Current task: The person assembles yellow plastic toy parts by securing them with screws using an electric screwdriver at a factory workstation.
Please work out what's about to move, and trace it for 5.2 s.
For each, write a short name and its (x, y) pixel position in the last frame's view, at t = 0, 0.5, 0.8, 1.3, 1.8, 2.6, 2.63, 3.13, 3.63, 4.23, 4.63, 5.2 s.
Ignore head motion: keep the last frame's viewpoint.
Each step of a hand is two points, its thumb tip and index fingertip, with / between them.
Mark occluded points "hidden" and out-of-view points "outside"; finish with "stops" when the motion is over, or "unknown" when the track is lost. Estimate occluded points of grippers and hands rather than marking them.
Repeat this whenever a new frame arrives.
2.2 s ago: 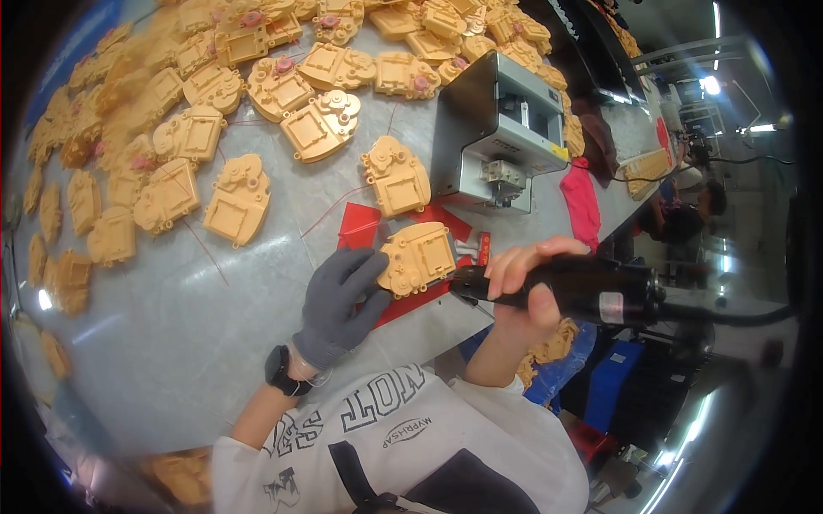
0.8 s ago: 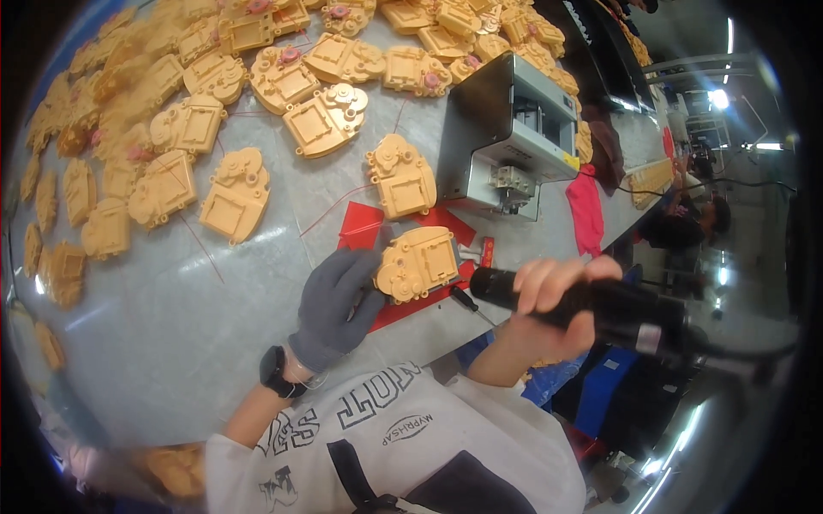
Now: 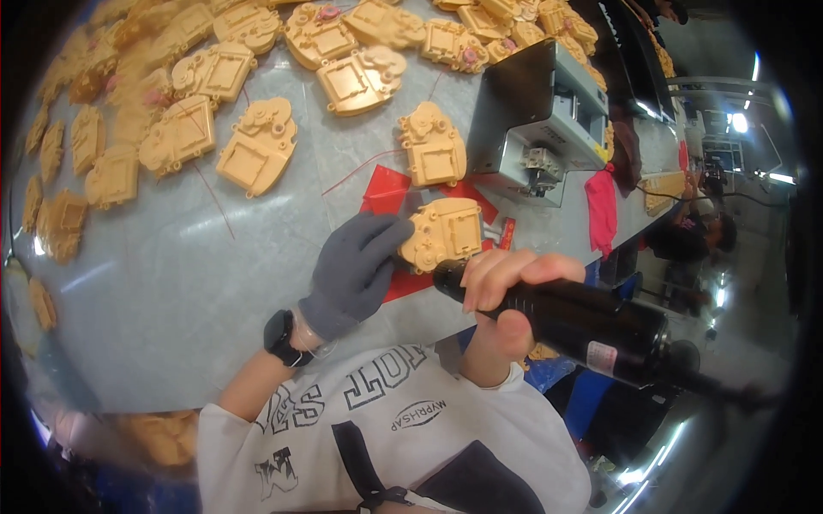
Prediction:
black electric screwdriver: (556, 319) (558, 307) (628, 196) (592, 266) (570, 235) (570, 235) (570, 235) (565, 232) (559, 197) (553, 206) (644, 285) (609, 293)
yellow plastic toy housing: (442, 234) (437, 231) (440, 235) (437, 232) (436, 235) (436, 234) (434, 234) (434, 236) (434, 236) (436, 236) (444, 239) (119, 378)
right hand: (505, 331)/(536, 266) (555, 322)/(574, 267) (639, 184)/(652, 168) (593, 292)/(609, 219) (572, 251)/(575, 184) (595, 240)/(599, 183) unknown

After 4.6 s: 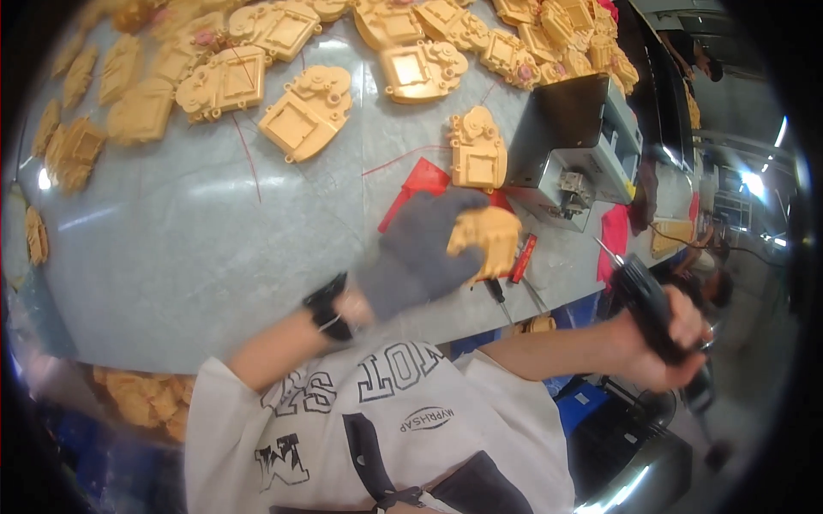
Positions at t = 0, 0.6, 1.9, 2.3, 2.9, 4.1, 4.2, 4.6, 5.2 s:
black electric screwdriver: (656, 319) (619, 323) (608, 334) (606, 333) (655, 298) (662, 221) (661, 224) (629, 308) (620, 296)
yellow plastic toy housing: (484, 242) (103, 316) stops
yellow plastic toy housing: (306, 113) (306, 113) (462, 257) (492, 234) (495, 237) (478, 237) stops
left hand: (465, 261)/(459, 195) (198, 201)/(152, 168) (448, 282)/(463, 270) (479, 269)/(500, 248) (478, 271)/(504, 241) (440, 283)/(475, 244) (442, 282)/(473, 241) (434, 280)/(466, 231) (436, 278)/(465, 234)
right hand: (697, 366)/(706, 337) (663, 343)/(671, 317) (634, 342)/(641, 320) (632, 339)/(639, 317) (672, 294)/(680, 274) (660, 202)/(676, 195) (651, 204)/(667, 193) (612, 300)/(644, 268) (596, 286)/(624, 255)

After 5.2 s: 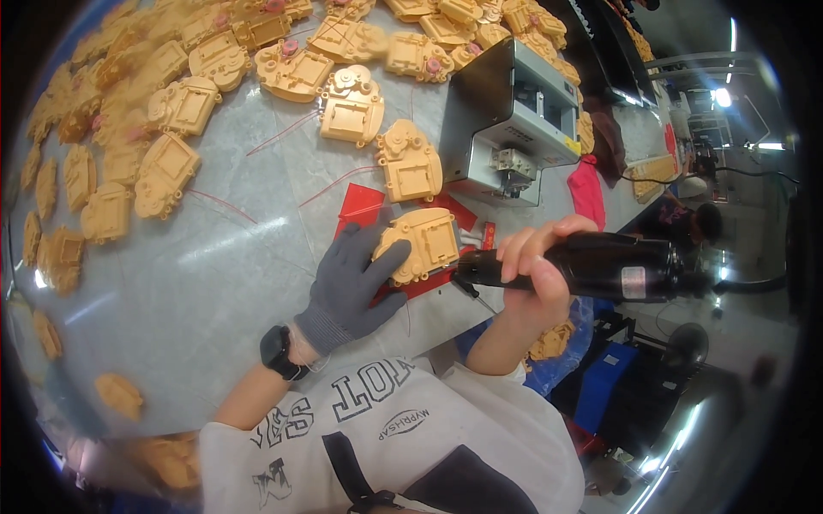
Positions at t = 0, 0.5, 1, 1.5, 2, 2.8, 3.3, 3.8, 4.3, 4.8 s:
black electric screwdriver: (571, 267) (564, 273) (554, 279) (603, 190) (534, 316) (520, 318) (509, 311) (616, 199) (555, 258) (536, 228)
right hand: (539, 265)/(565, 222) (522, 264)/(559, 232) (507, 280)/(548, 244) (597, 174)/(609, 154) (486, 346)/(523, 293) (466, 334)/(507, 285) (445, 326)/(486, 283) (607, 170)/(623, 157) (528, 265)/(566, 214) (490, 219)/(527, 173)

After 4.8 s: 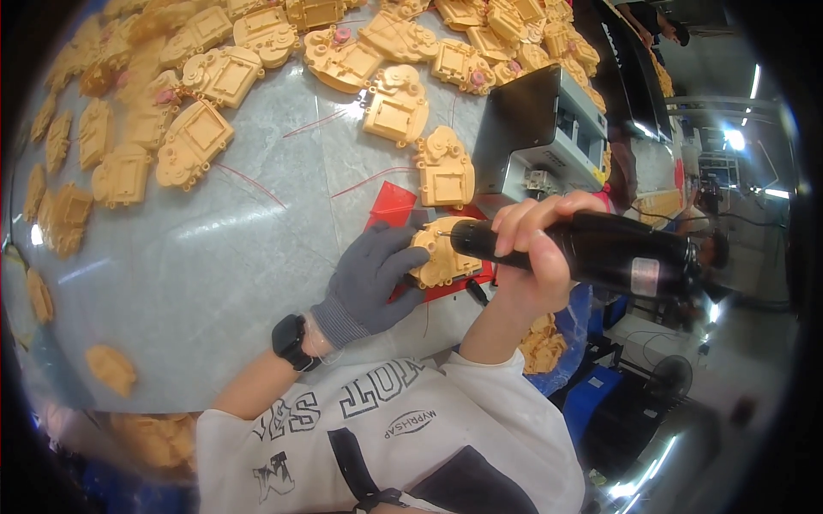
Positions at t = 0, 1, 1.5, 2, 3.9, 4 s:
black electric screwdriver: (574, 251) (561, 223) (586, 258) (601, 313) (590, 286) (590, 283)
yellow plastic toy housing: (445, 251) (442, 252) (448, 250) (451, 274) (443, 248) (443, 248)
left hand: (411, 286)/(422, 252) (412, 286)/(423, 252) (417, 292)/(423, 252) (428, 291)/(432, 240) (431, 281)/(419, 223) (430, 280)/(418, 224)
right hand: (536, 238)/(571, 201) (487, 207)/(526, 183) (588, 249)/(609, 210) (624, 320)/(643, 282) (643, 343)/(626, 235) (643, 342)/(623, 234)

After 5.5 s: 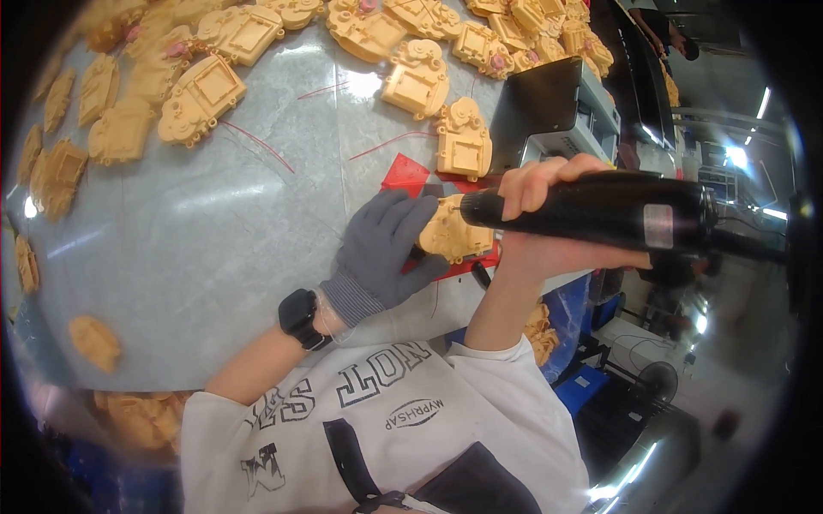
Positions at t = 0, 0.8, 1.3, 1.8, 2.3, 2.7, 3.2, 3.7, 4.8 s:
black electric screwdriver: (585, 211) (593, 210) (597, 209) (596, 205) (598, 217) (598, 213) (595, 224) (595, 207) (591, 203)
right hand: (645, 287)/(573, 163) (667, 269)/(586, 151) (668, 262)/(589, 165) (658, 259)/(594, 158) (672, 272)/(605, 154) (659, 271)/(621, 160) (659, 286)/(608, 169) (677, 262)/(601, 148) (672, 276)/(587, 138)

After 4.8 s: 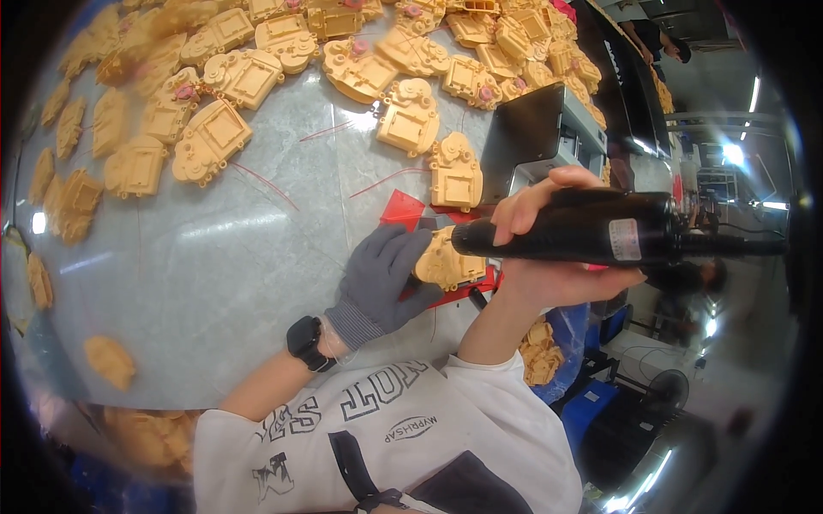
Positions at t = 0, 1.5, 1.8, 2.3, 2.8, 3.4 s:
black electric screwdriver: (566, 230) (606, 317) (578, 296) (568, 280) (596, 319) (586, 263)
yellow plastic toy housing: (449, 258) (454, 254) (416, 289) (410, 276) (463, 259) (449, 258)
left hand: (427, 289)/(428, 231) (438, 267)/(432, 222) (367, 306)/(402, 275) (404, 289)/(396, 242) (454, 256)/(462, 227) (442, 273)/(426, 223)
right hand: (649, 291)/(559, 170) (643, 325)/(643, 300) (590, 282)/(602, 268) (559, 269)/(592, 251) (614, 331)/(645, 289) (577, 262)/(605, 205)

